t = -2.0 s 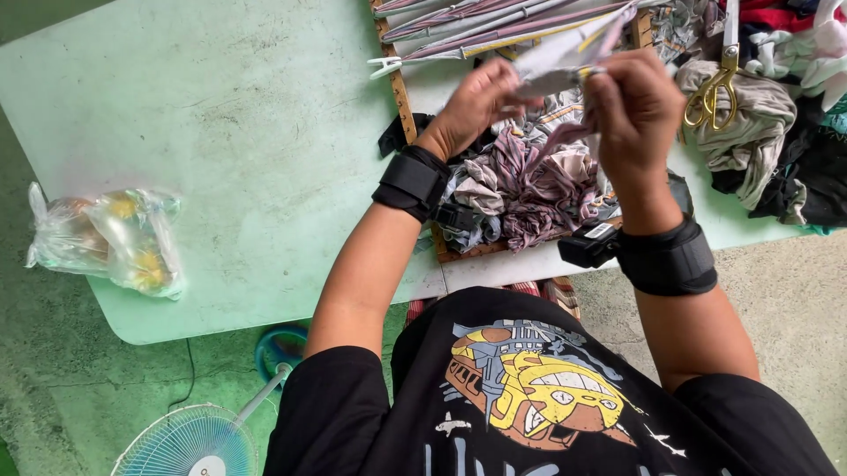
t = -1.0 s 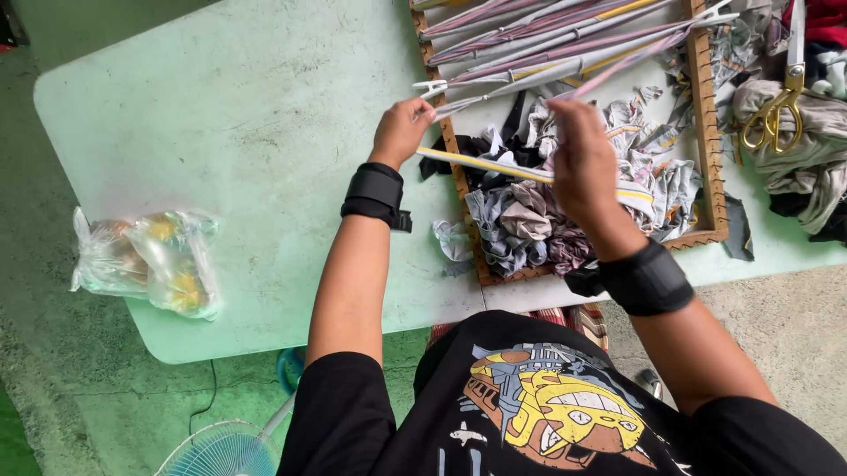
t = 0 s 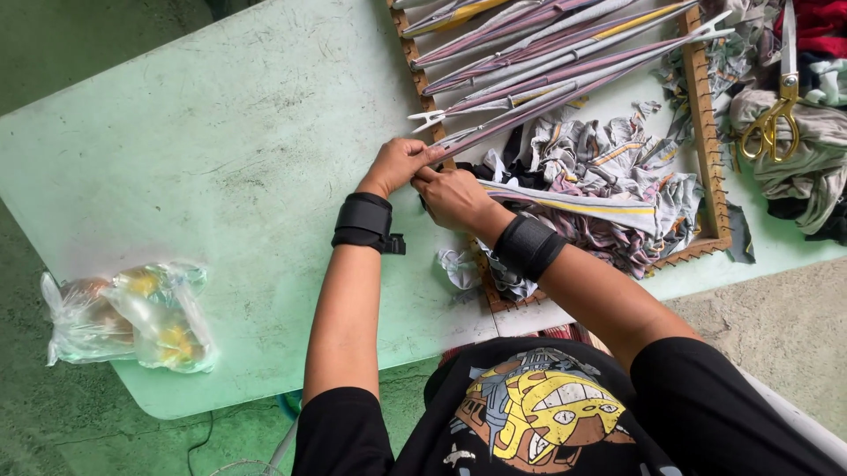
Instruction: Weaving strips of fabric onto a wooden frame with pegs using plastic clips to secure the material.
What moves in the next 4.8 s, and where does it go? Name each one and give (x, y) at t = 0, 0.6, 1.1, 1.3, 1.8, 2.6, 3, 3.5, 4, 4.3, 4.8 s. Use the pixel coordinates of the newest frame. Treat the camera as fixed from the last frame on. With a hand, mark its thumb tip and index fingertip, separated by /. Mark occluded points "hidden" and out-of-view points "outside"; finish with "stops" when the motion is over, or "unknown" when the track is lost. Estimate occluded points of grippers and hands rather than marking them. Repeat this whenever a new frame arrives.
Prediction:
long pink and grey striped fabric strips: (453, 148) (442, 156) (439, 155) (440, 156) (440, 160) (442, 166) (461, 167) (463, 165) (466, 141) stops
left hand: (439, 152)/(432, 161) (433, 151)/(421, 152) (430, 147)/(421, 149) (431, 145)/(421, 150) (429, 147)/(420, 155) (440, 163)/(436, 161) (463, 171)/(460, 157) (459, 176)/(463, 159) (467, 174)/(456, 145) (463, 175)/(457, 146) (431, 165)/(426, 145)
right hand: (430, 196)/(420, 186) (470, 144)/(465, 124) (447, 141)/(446, 136) (448, 141)/(448, 138) (441, 154)/(439, 145) (446, 147)/(438, 138) (450, 143)/(442, 140) (458, 158)/(469, 154) (473, 143)/(475, 136) (456, 155)/(451, 136) (460, 146)/(457, 139)

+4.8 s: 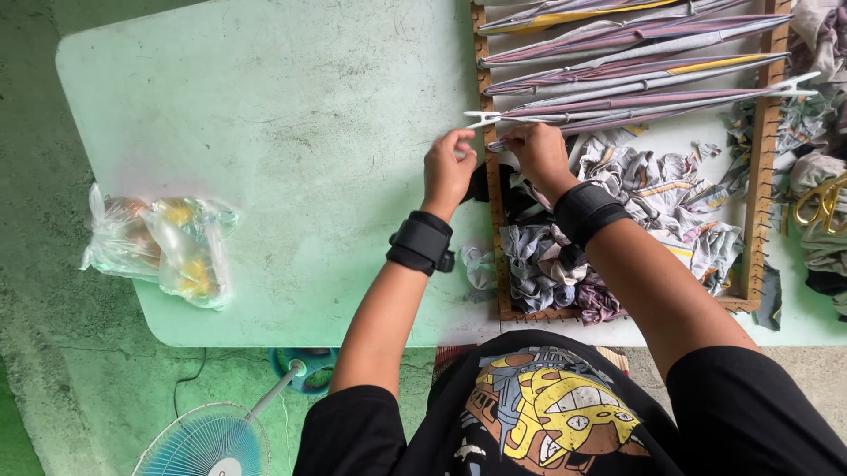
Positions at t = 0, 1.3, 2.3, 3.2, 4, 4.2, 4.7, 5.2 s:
white plastic clothespin: (483, 119) (486, 151) (476, 154) stops
long pink and grey striped fabric strips: (510, 144) (527, 150) (664, 180) (742, 142) (647, 172) (642, 171) (672, 157) (672, 156)
left hand: (473, 156)/(472, 135) (467, 171)/(472, 133) (569, 194)/(571, 187) (759, 201)/(730, 198) (693, 211)/(677, 212) (700, 220)/(684, 222) (709, 207)/(693, 208) (704, 220)/(690, 208)
right hand: (505, 143)/(504, 135) (523, 167)/(534, 134) (736, 215)/(718, 204) (814, 147)/(820, 136) (680, 176)/(673, 162) (674, 165)/(675, 162) (732, 160)/(712, 158) (711, 175)/(704, 172)

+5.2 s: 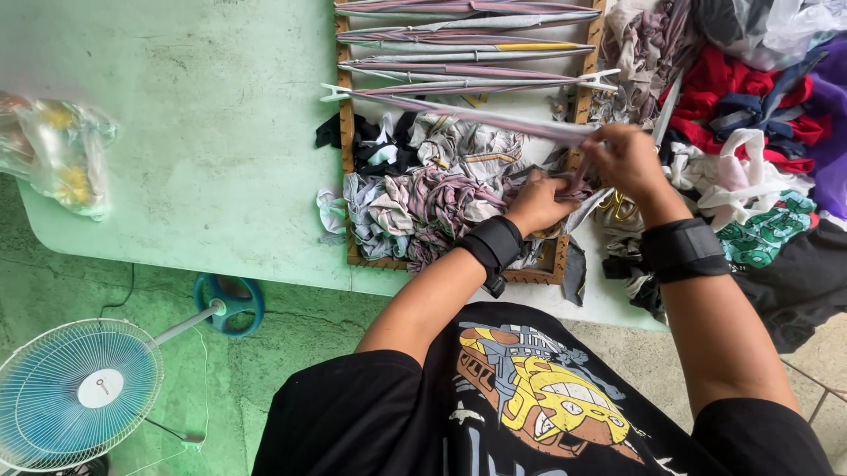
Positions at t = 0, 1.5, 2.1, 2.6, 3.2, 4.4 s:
long pink and grey striped fabric strips: (556, 135) (596, 115) (592, 125) (583, 139) (581, 128) (569, 124)
left hand: (579, 202)/(572, 190) (580, 121)/(578, 111) (576, 122)/(578, 121) (581, 125)/(583, 125) (585, 134)/(575, 119) (515, 110)/(515, 113)
right hand: (580, 154)/(578, 153) (601, 118)/(612, 122) (604, 128)/(611, 124) (568, 165)/(567, 166) (566, 169)/(567, 164) (614, 136)/(614, 133)

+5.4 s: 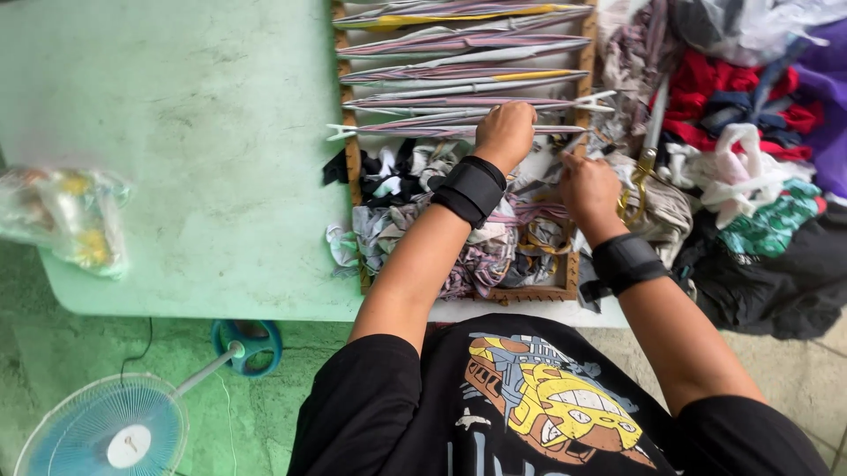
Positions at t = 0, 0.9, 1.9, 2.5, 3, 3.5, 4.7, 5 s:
white plastic clothespin: (596, 102) (596, 102) (621, 118) (573, 139) (611, 132) stops
long pink and grey striped fabric strips: (559, 132) (565, 162) (572, 149) (537, 141) (552, 134) (489, 134) (481, 146) (483, 140)
left hand: (528, 129)/(530, 128) (556, 129)/(557, 134) (552, 128)/(555, 129) (470, 124)/(481, 118) (364, 137)/(358, 124) (367, 143)/(366, 127) (363, 148)/(362, 135) (364, 139)/(365, 125)
right hand: (568, 172)/(564, 156) (567, 169)/(563, 164) (624, 134)/(619, 133) (587, 147)/(581, 125) (481, 144)/(475, 135) (402, 140)/(396, 126) (411, 128)/(411, 129) (405, 145)/(405, 138)

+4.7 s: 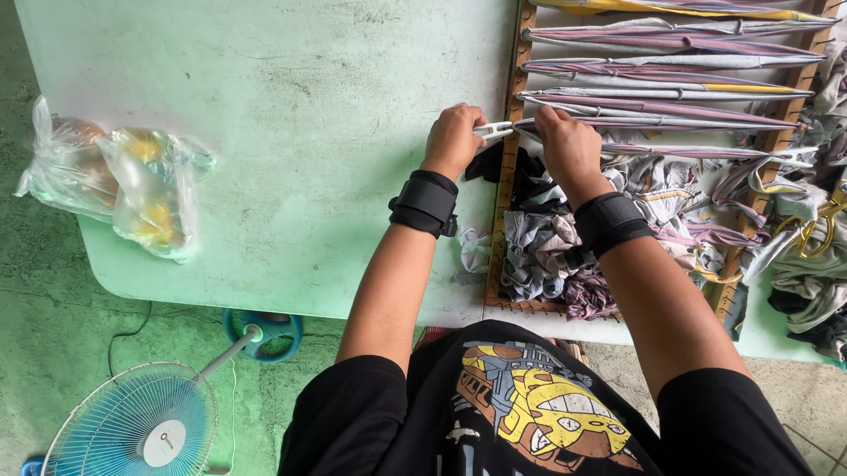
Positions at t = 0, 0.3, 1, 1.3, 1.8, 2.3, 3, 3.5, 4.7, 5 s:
white plastic clothespin: (494, 130) (503, 123) (513, 124) (514, 118) (502, 122) stops
white plastic clothespin: (797, 156) (797, 156) (797, 156) (797, 156) (797, 156) (786, 148) (772, 138) (775, 138) stops
long pink and grey striped fabric strips: (635, 151) (638, 145) (638, 142) (640, 140) (629, 133) (691, 150) (713, 148) (711, 148) (721, 143) (723, 146)
left hand: (481, 141)/(482, 126) (486, 131)/(491, 116) (488, 110)/(490, 115) (486, 115)/(492, 106) (560, 126)/(566, 107) (686, 134)/(683, 137) (679, 146)/(687, 144) (678, 139)/(688, 140) (705, 150)/(699, 139) (708, 152)/(704, 145)
right hand: (546, 124)/(546, 125) (534, 141)/(534, 134) (534, 138)/(533, 134) (529, 146)/(533, 131) (667, 152)/(678, 154) (710, 159)/(693, 135) (737, 166)/(741, 143) (744, 140)/(746, 133) (742, 143)/(754, 141) (738, 151)/(742, 141)

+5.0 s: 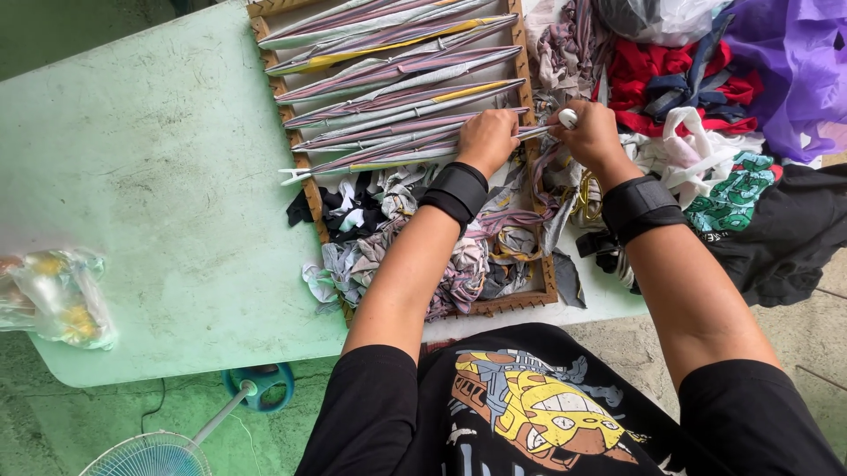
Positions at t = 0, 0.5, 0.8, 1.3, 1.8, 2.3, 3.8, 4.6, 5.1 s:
white plastic clothespin: (568, 118) (557, 124) (554, 135) (514, 168) (512, 174) hidden (523, 98) stops
long pink and grey striped fabric strips: (533, 132) (532, 137) (529, 141) (520, 145) (517, 149) (528, 155) (512, 172) (424, 167) (371, 172)
left hand: (518, 142)/(512, 136) (517, 140)/(517, 134) (515, 131)/(518, 132) (515, 135)/(515, 133) (508, 137)/(504, 131) (505, 126)/(507, 131) (447, 229)/(450, 210) (407, 185)/(410, 183) (332, 175)/(379, 207)
right hand: (552, 133)/(552, 122) (542, 137)/(562, 124) (538, 149)/(543, 135) (514, 180)/(511, 161) (511, 192)/(510, 172) (558, 150)/(553, 123) (536, 173)/(536, 159) (403, 250)/(410, 231) (355, 187)/(372, 130)

